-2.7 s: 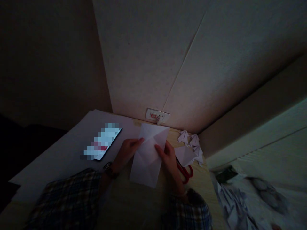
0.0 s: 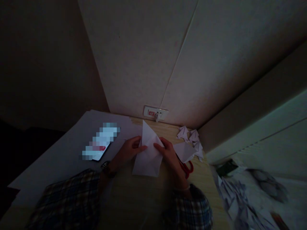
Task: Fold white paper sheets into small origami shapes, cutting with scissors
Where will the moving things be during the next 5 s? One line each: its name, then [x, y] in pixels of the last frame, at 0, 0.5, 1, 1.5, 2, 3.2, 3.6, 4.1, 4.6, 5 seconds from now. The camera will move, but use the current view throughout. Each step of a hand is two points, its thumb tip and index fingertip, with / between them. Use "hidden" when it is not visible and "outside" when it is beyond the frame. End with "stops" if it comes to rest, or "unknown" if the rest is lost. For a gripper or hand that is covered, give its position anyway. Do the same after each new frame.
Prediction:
creased white paper sheet: [149, 152] [147, 151] [149, 144] [146, 154] [146, 157] [143, 158] [143, 157] [145, 162] [146, 166] [139, 152]
left hand: [149, 146]/[148, 142] [146, 144]/[145, 141] [141, 138]/[142, 138] [140, 139]/[142, 139] [142, 140]/[142, 139] [143, 141]/[144, 143] [141, 139]/[140, 143] [147, 145]/[145, 148] [149, 147]/[147, 151] [135, 136]/[134, 139]

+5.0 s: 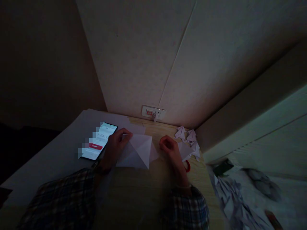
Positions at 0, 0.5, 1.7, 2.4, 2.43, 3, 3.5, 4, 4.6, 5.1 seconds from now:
creased white paper sheet: [136, 151] [141, 157] [149, 156] [150, 154] [149, 155] [150, 156] [145, 156] [148, 156] [142, 162] [139, 160]
left hand: [133, 135]/[132, 138] [141, 140]/[142, 141] [137, 138]/[136, 142] [138, 138]/[140, 136] [138, 138]/[140, 135] [139, 140]/[141, 137] [140, 143]/[143, 138] [137, 140]/[144, 143] [144, 145]/[145, 146] [142, 143]/[142, 145]
right hand: [159, 143]/[160, 145] [153, 144]/[154, 146] [160, 140]/[162, 145] [161, 140]/[164, 144] [161, 140]/[164, 144] [160, 141]/[163, 145] [156, 141]/[158, 146] [157, 140]/[158, 144] [149, 145]/[150, 146] [152, 146]/[152, 148]

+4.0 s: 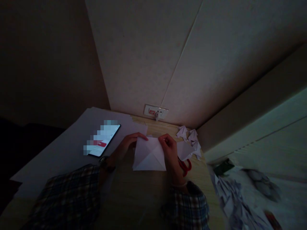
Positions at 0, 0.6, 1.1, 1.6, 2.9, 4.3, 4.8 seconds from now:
creased white paper sheet: [150, 154] [144, 160] [141, 158] [141, 158] [146, 158] [153, 155] [150, 156]
left hand: [140, 139]/[146, 142] [146, 143]/[146, 145] [144, 142]/[144, 144] [144, 140]/[143, 142] [143, 141]/[142, 142] [144, 142]/[148, 135] [142, 139]/[143, 139]
right hand: [159, 139]/[160, 143] [151, 143]/[152, 145] [153, 144]/[154, 147] [152, 144]/[154, 145] [155, 143]/[157, 144] [163, 140]/[165, 142] [159, 141]/[160, 143]

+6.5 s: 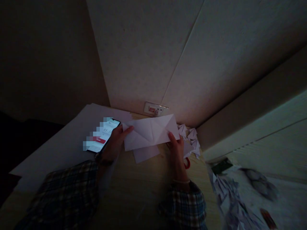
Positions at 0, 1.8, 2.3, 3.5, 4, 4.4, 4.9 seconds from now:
creased white paper sheet: [151, 132] [152, 150] [150, 139] [149, 138] [145, 149] [145, 150] [144, 146]
left hand: [135, 128]/[134, 128] [143, 137]/[147, 137] [142, 135]/[141, 134] [139, 132]/[140, 130] [136, 134]/[139, 137] [145, 140]/[145, 131] [143, 139]/[142, 128]
right hand: [170, 134]/[167, 133] [161, 138]/[161, 137] [159, 138]/[158, 139] [161, 137]/[161, 136] [161, 139]/[159, 138] [160, 139]/[158, 138] [155, 140]/[154, 138]

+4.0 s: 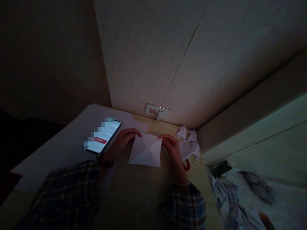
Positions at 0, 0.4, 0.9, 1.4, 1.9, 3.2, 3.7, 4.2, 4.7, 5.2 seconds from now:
creased white paper sheet: [146, 150] [146, 151] [145, 147] [146, 144] [146, 143] [143, 159] [147, 155] [147, 154] [150, 157] [146, 157]
left hand: [137, 135]/[141, 138] [146, 141]/[147, 132] [144, 140]/[143, 130] [146, 142]/[141, 132] [144, 137]/[142, 134] [146, 141]/[144, 144] [145, 141]/[142, 143] [146, 140]/[143, 143] [147, 143]/[144, 146] [145, 140]/[144, 144]
right hand: [162, 141]/[160, 139] [161, 140]/[159, 140] [156, 141]/[155, 139] [155, 141]/[156, 143] [156, 140]/[156, 144] [150, 144]/[151, 148] [155, 142]/[155, 144] [155, 141]/[156, 142] [156, 140]/[158, 143] [156, 140]/[157, 146]

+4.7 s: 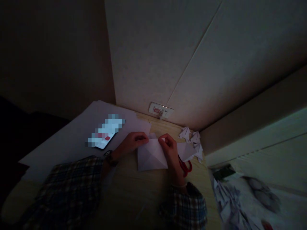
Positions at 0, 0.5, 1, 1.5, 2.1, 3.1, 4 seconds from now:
creased white paper sheet: [152, 155] [147, 155] [149, 154] [149, 150] stops
left hand: [149, 141]/[147, 144] [148, 138]/[146, 142] [149, 140]/[148, 143] [148, 138]/[147, 138] stops

